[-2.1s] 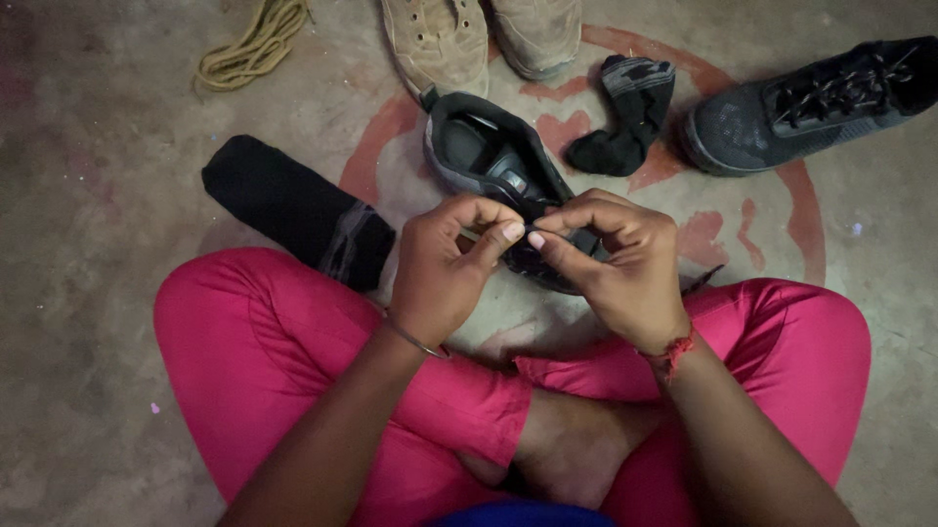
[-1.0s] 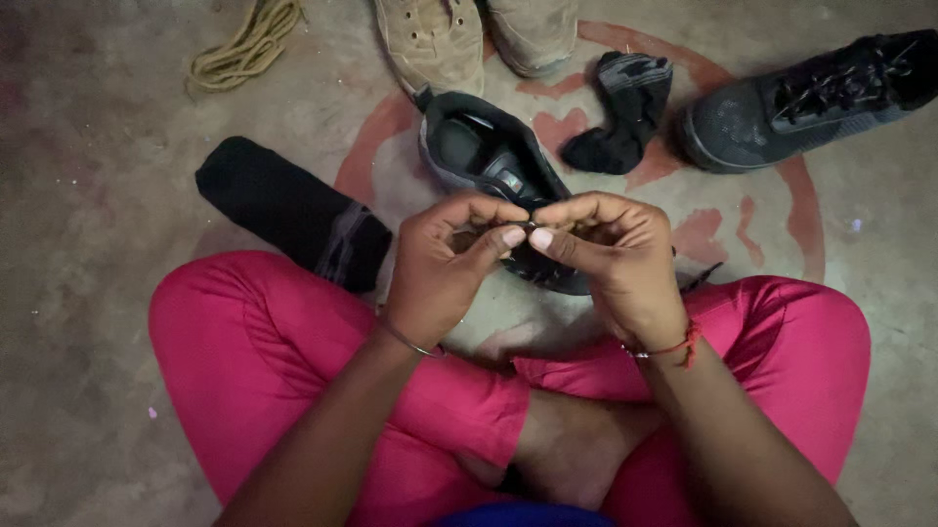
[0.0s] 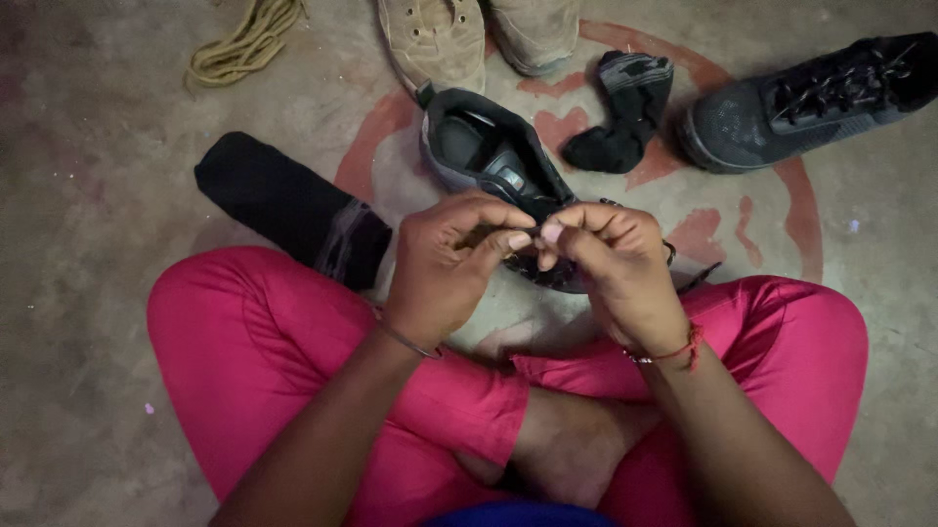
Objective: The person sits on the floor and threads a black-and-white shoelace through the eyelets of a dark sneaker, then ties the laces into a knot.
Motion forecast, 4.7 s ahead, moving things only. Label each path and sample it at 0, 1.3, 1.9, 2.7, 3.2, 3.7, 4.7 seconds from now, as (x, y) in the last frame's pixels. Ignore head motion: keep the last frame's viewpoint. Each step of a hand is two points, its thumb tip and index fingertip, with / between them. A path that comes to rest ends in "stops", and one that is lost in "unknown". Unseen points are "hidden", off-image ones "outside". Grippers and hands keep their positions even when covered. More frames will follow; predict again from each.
dark gray sneaker: (509, 184) (522, 202) (529, 210) (529, 209) (545, 212) (540, 213) (543, 200)
black-and-white shoelace: (535, 234) (612, 274) (593, 202) (605, 196) (603, 200) (600, 202) (551, 223)
left hand: (520, 233)/(529, 220) (445, 213)/(476, 166) (439, 144)/(441, 110) (457, 148)/(440, 120) (508, 209)/(511, 183) (500, 221)/(497, 196) (528, 215)/(544, 219)
right hand: (555, 230)/(540, 233) (622, 257)/(635, 249) (615, 203)/(609, 207) (650, 193)/(641, 196) (645, 195)/(630, 200) (645, 196)/(641, 200) (576, 226)/(551, 186)

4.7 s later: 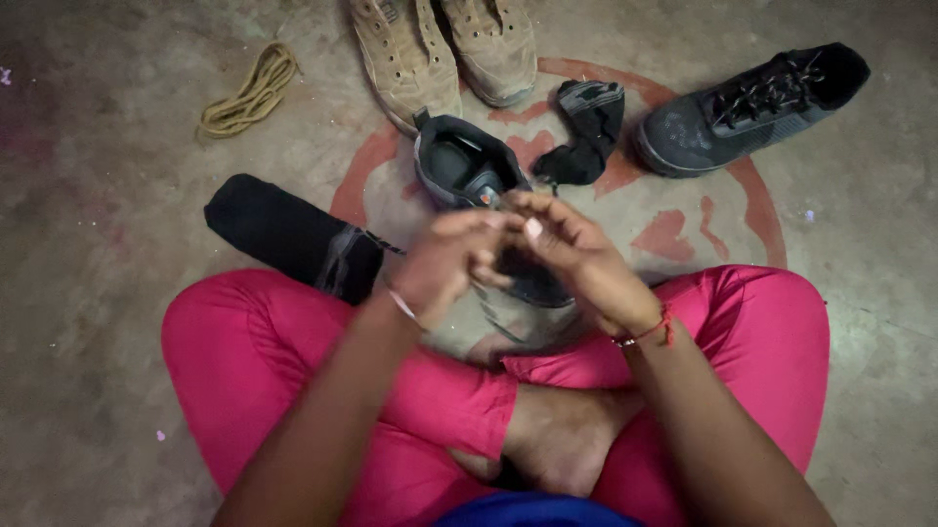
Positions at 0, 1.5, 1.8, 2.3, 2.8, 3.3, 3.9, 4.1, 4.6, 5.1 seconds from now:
dark gray sneaker: (490, 198) (490, 198) (490, 198) (490, 198) (501, 208) (501, 202) (499, 200) (496, 198) (501, 187) (508, 189)
black-and-white shoelace: (513, 231) (492, 264) (525, 259) (583, 242) (588, 236) (590, 234) (587, 235) (582, 232) (589, 223) (610, 212)
left hand: (493, 226)/(510, 229) (502, 275)/(520, 259) (455, 261)/(463, 246) (510, 283)/(502, 273) (520, 256)/(512, 230) (502, 249)/(511, 241) (495, 254)/(512, 243) (498, 254)/(511, 242) (502, 254)/(512, 244) (510, 246)/(508, 238)
right hand: (531, 229)/(510, 199) (499, 276)/(488, 253) (583, 258)/(579, 269) (499, 296)/(493, 246) (561, 269)/(552, 272) (530, 265)/(540, 262) (518, 282)/(510, 268) (519, 280)/(513, 266) (524, 264)/(537, 255) (551, 266)/(520, 237)

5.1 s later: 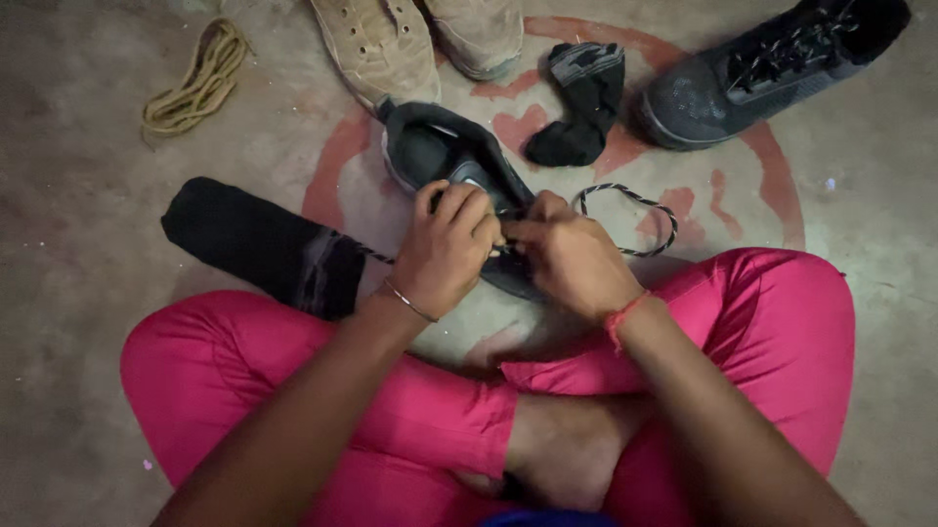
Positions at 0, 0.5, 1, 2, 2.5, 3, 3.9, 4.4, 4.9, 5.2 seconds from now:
black-and-white shoelace: (601, 198) (603, 190) (632, 194) (539, 282) (578, 183) (525, 171) (564, 144) (580, 201) (577, 204) (560, 197)
left hand: (493, 243)/(490, 235) (492, 242)/(490, 227) (486, 238)/(496, 227) (506, 250)/(506, 216) (504, 239)/(510, 221) (488, 226)/(488, 210) (484, 219)/(477, 199) (490, 235)/(495, 211) (499, 218)/(500, 186) (495, 231)/(501, 211)
right hand: (540, 261)/(503, 232) (524, 241)/(515, 231) (562, 233)/(546, 199) (560, 221)/(558, 206) (694, 124)/(703, 117) (569, 168)/(554, 198) (602, 189)/(597, 193) (604, 215)/(603, 235) (641, 128)/(633, 159) (611, 82)/(613, 137)

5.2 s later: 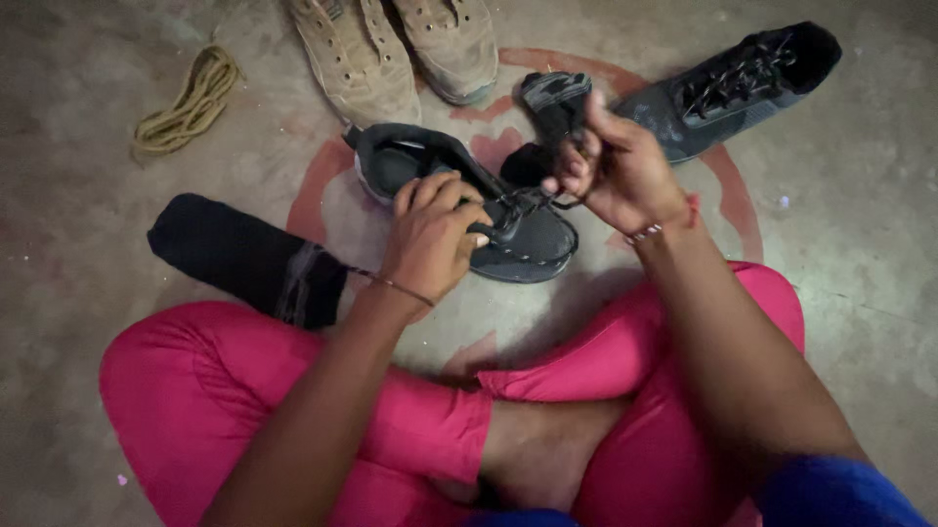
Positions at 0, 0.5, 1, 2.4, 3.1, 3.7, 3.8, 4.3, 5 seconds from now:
dark gray sneaker: (466, 202) (462, 213) (461, 209) (449, 214) (449, 214) (449, 214) (449, 214) (461, 211) (455, 232)
black-and-white shoelace: (542, 212) (593, 224) (512, 227) (525, 197) (513, 192) (477, 265) (470, 276) (479, 307) (462, 311)
left hand: (481, 245)/(486, 225) (478, 254)/(484, 239) (478, 251)/(483, 236) (492, 258)/(489, 188) (458, 218)/(458, 222) (403, 283)/(391, 285) (404, 264)/(393, 252) (497, 192)/(502, 176) (510, 188)/(500, 184)
right hand: (589, 104)/(592, 156) (827, 103)/(807, 113) (530, 236)/(551, 224) (513, 251)/(512, 248) (631, 134)/(605, 169) (605, 177)/(594, 152) (576, 205)/(562, 188) (514, 221)/(520, 224) (507, 218)/(516, 227)

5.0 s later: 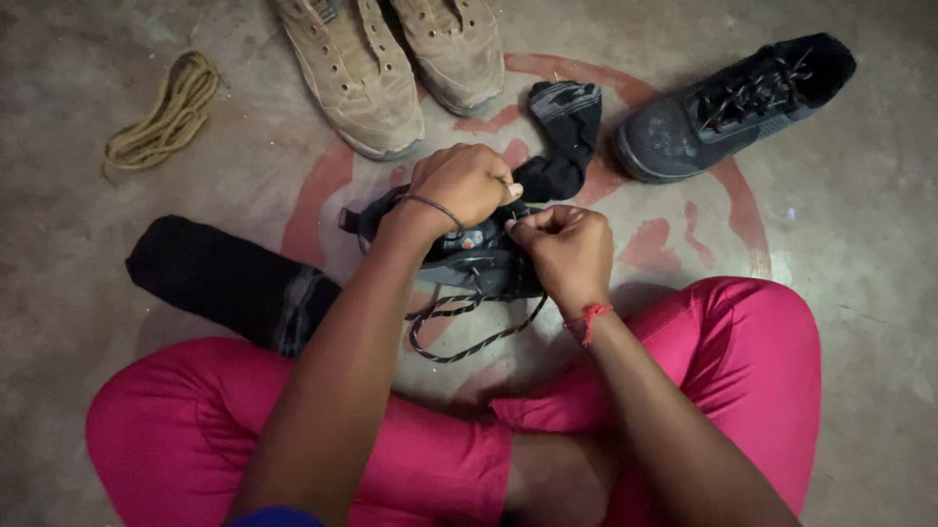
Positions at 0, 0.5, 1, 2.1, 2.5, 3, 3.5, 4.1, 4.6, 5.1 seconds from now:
dark gray sneaker: (466, 246) (459, 250) (471, 270) (457, 271) (469, 273) (483, 270) (479, 272) (492, 274) (494, 273) (440, 263)
black-and-white shoelace: (469, 322) (468, 324) (466, 326) (464, 324) (476, 312) (532, 243) (514, 245) (530, 192) (545, 184) (607, 220)
left hand: (517, 195)/(505, 190) (517, 205)/(502, 198) (502, 210)/(495, 205) (498, 218)/(503, 199) (501, 214)/(490, 168) (496, 214)/(479, 175) (495, 213)/(484, 187) (492, 215)/(486, 202) (505, 217)/(500, 202) (439, 150)/(437, 141)
right hand: (514, 226)/(523, 235) (512, 219)/(521, 232) (507, 220)/(509, 232) (508, 219)/(526, 211) (509, 193)/(511, 197) (709, 151)/(738, 143) (522, 211)/(525, 200) (671, 163)/(685, 135) (582, 163)/(587, 161) (499, 238)/(509, 228)

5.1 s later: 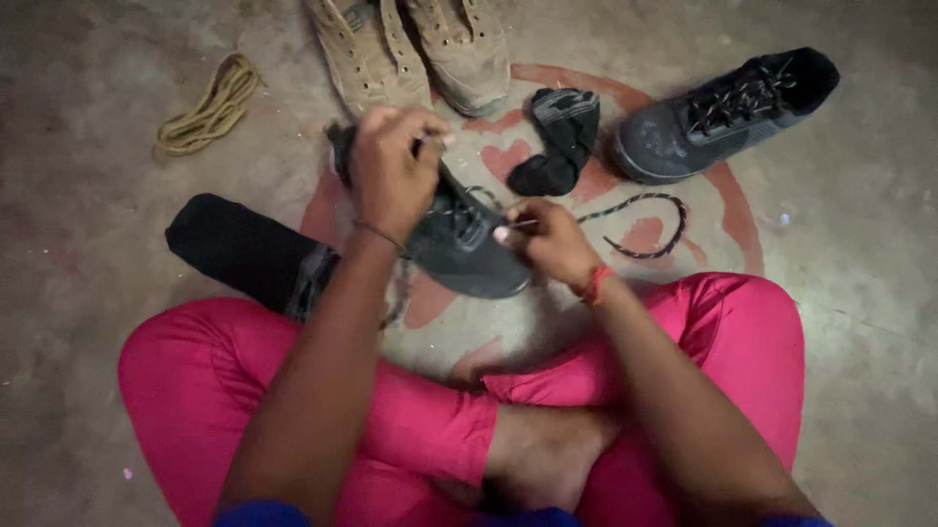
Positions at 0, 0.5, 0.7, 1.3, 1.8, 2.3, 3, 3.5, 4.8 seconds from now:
dark gray sneaker: (437, 220) (414, 236) (414, 236) (414, 236) (414, 236) (414, 236) (411, 239) (414, 249) (424, 250)
black-and-white shoelace: (601, 215) (514, 210) (499, 184) (489, 166) (482, 162) (561, 273) (463, 245) (467, 239) (476, 227)
left hand: (445, 141)/(443, 133) (493, 225)/(504, 204) (445, 198)/(442, 192) (460, 199)/(451, 137) (367, 147)/(373, 149) (480, 309)/(499, 314) (416, 250)/(425, 233) (444, 261)/(450, 244) (446, 236)/(440, 240)
right hand: (500, 230)/(510, 222) (515, 220)/(513, 226) (570, 196)/(568, 209) (578, 204)/(568, 202) (596, 185)/(590, 194) (654, 153)/(650, 152) (432, 261)/(455, 255) (466, 270)/(485, 251) (464, 263)/(466, 243)

